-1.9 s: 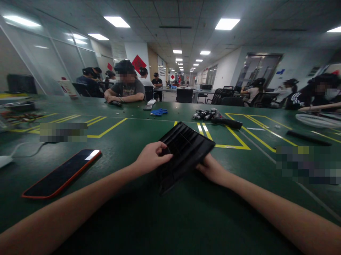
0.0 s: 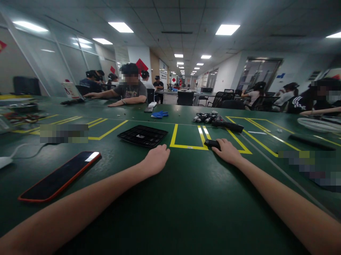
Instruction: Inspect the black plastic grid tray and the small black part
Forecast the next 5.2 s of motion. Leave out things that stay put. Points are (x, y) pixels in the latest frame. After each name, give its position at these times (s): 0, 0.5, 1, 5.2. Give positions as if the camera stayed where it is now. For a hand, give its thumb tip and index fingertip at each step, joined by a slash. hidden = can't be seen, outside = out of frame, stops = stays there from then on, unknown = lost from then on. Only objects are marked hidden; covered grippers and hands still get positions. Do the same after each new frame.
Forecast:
black plastic grid tray: (143, 136) (143, 136) (143, 135) (186, 169)
left hand: (167, 155)/(170, 154) (148, 130)/(148, 131) (147, 137)/(139, 138) (176, 172)/(172, 162)

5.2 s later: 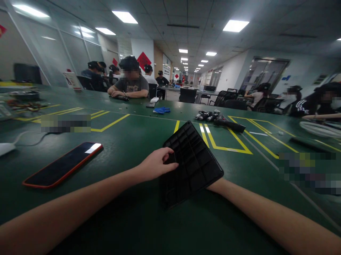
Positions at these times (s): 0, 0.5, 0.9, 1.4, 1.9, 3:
black plastic grid tray: (189, 164) (141, 134) (132, 137) (132, 137) (132, 137) (138, 138)
small black plastic part: hidden (221, 141) (230, 144) (230, 144) (230, 144) (221, 142)
left hand: (178, 166)/(174, 157) (138, 136)/(130, 136) (145, 138)/(151, 134) (175, 176)/(183, 169) (158, 162)/(163, 161) (143, 140)/(132, 142)

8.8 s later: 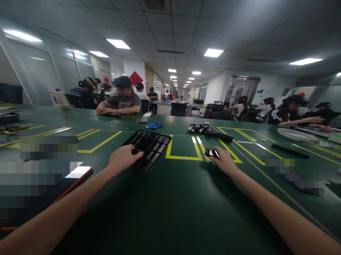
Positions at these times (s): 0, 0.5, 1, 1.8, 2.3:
black plastic grid tray: (148, 149) (134, 151) stops
small black plastic part: (212, 153) (219, 158) (219, 158) (219, 158) (213, 156)
left hand: (143, 151)/(135, 153) (142, 154)/(148, 149) (170, 192)/(180, 183) (152, 161)/(154, 162) (138, 155)/(128, 157)
right hand: (211, 156)/(211, 148) (201, 162)/(202, 152) (197, 164)/(195, 154) (218, 159)/(220, 155) (218, 159)/(220, 155)

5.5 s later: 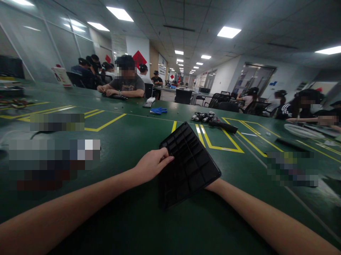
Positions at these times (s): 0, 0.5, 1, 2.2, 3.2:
black plastic grid tray: (186, 164) (187, 165) (181, 153) (145, 135) (145, 135)
left hand: (172, 158)/(167, 163) (169, 155)/(167, 152) (168, 154)/(165, 147) (180, 172)/(187, 168) (144, 119)/(146, 120)

